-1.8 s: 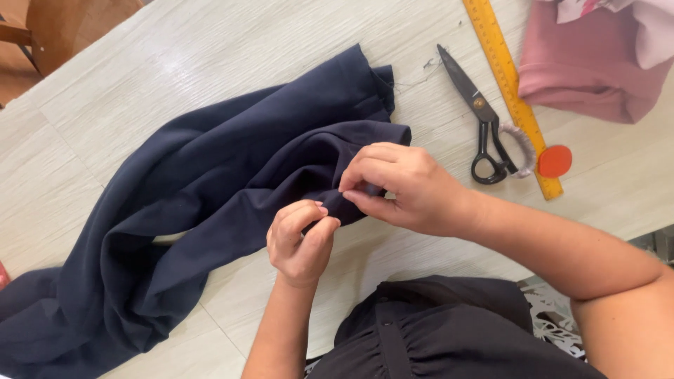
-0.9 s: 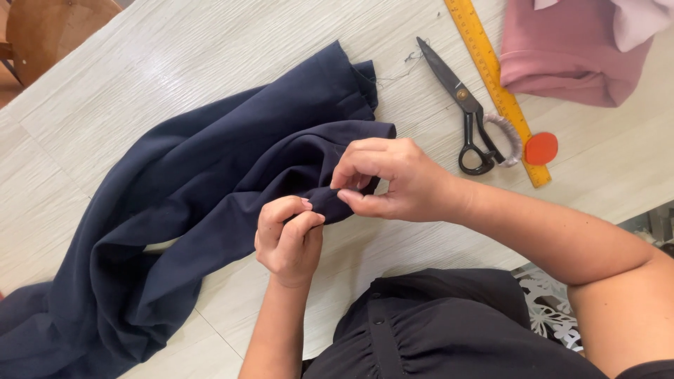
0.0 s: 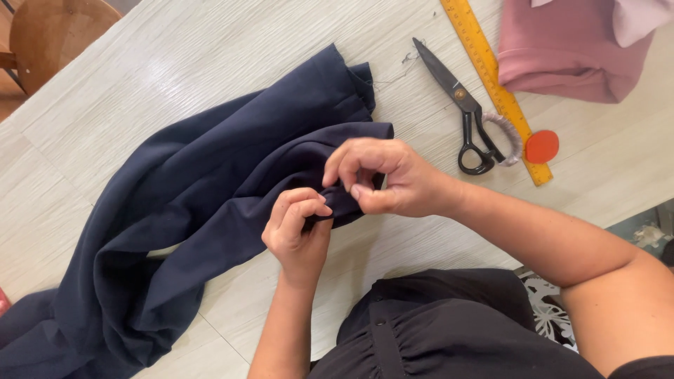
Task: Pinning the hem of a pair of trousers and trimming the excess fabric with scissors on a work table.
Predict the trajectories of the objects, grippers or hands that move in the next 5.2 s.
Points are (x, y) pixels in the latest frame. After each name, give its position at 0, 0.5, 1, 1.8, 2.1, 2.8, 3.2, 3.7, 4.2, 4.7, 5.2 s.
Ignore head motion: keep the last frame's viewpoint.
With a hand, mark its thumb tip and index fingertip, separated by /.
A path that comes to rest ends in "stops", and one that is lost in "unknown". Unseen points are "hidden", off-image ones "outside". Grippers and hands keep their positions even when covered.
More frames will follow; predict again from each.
navy blue trousers: (195, 208) (187, 214) (186, 213) (177, 216) (188, 214) (190, 217) (191, 216) (190, 211) (181, 226) (167, 229) (158, 229)
left hand: (322, 189)/(328, 213) (282, 198)/(301, 223) (290, 195)/(301, 223) (259, 217)/(259, 221) (307, 197)/(316, 197) (317, 177)/(327, 172) (318, 177)/(327, 175) (247, 170)/(255, 160) (251, 162)/(250, 174) (217, 165)/(227, 165) (257, 151)/(257, 151)
right hand: (345, 192)/(346, 194) (359, 154)/(358, 146) (315, 205)/(310, 190) (311, 197)/(305, 175) (323, 152)/(330, 158) (330, 134)/(330, 122) (339, 155)/(340, 156) (494, 61)/(490, 59) (467, 125)/(466, 109) (336, 95)/(332, 91) (286, 153)/(285, 135)

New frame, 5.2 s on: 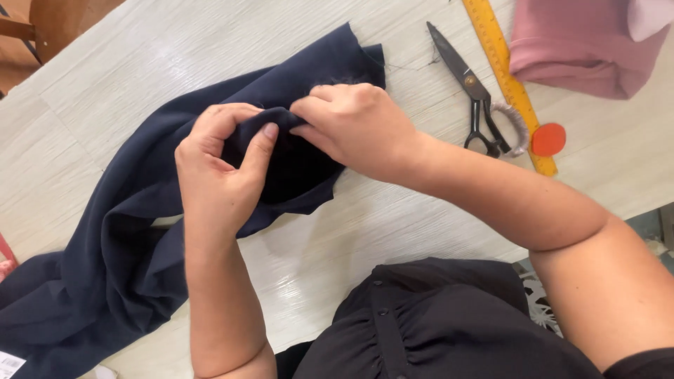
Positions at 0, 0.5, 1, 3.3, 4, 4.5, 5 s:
navy blue trousers: (174, 195) (199, 192) (171, 199) (240, 172) (260, 173) (257, 166) (230, 181)
left hand: (273, 127)/(273, 127) (291, 100)/(300, 89) (234, 107)/(240, 97) (381, 176)/(354, 100) (363, 115)/(366, 98) (367, 115)/(365, 112) (326, 154)/(314, 153)
right hand: (299, 132)/(300, 114) (469, 199)/(448, 197) (601, 134)/(538, 145) (393, 140)/(400, 139) unknown

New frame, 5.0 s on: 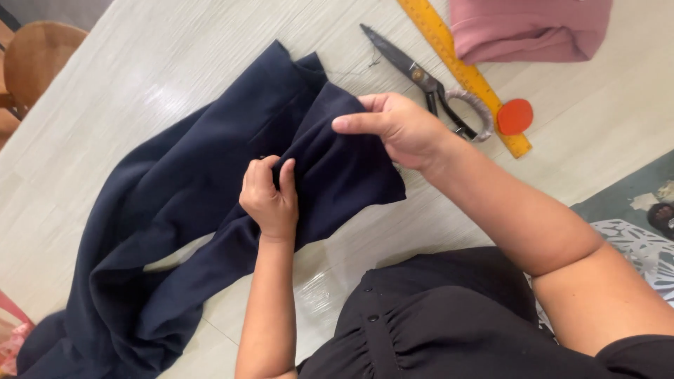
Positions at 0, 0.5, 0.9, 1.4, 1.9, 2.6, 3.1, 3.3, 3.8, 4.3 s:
navy blue trousers: (195, 208) (185, 208) (165, 220) (180, 218) (206, 209) (174, 217) (170, 218) (148, 230) (169, 228) (172, 224)
left hand: (290, 161)/(281, 161) (279, 201)/(264, 189) (216, 162)/(223, 152) (271, 224)/(236, 198) (190, 191)/(187, 176) (228, 110)/(212, 115) (252, 157)/(259, 176) (176, 140)/(206, 154) (219, 110)/(234, 101) (268, 131)/(228, 102)
right hand: (337, 126)/(335, 119) (343, 150)/(337, 151) (378, 32)/(379, 23) (367, 149)/(412, 116) (323, 80)/(298, 29) (305, 53)/(317, 33) (282, 33)/(270, 17) (278, 166)/(278, 120) (294, 141)/(289, 129) (286, 139)/(289, 135)

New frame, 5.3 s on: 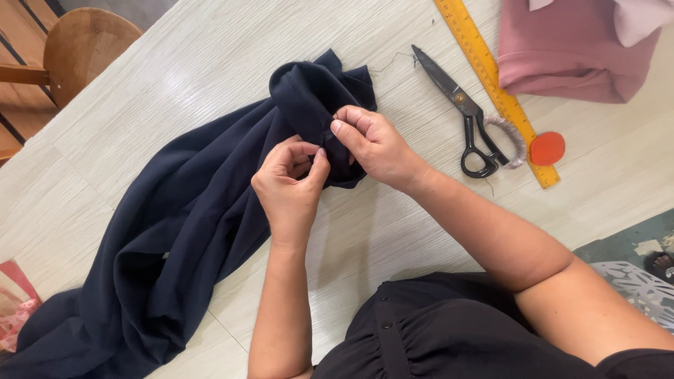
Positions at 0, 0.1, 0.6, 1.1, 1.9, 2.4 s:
black tailor's scissors: (467, 106) (467, 106) (467, 106) (467, 106) (401, 164) (405, 141)
left hand: (323, 150)/(316, 148) (315, 150)/(312, 151) (307, 134)/(302, 134) (304, 127)/(309, 129) (308, 120)/(315, 120) (313, 124)/(318, 124)
right hand: (335, 125)/(329, 137) (326, 133)/(327, 139) (323, 126)/(320, 127) (408, 157)/(405, 127) (357, 124)/(358, 154) (344, 124)/(354, 135)

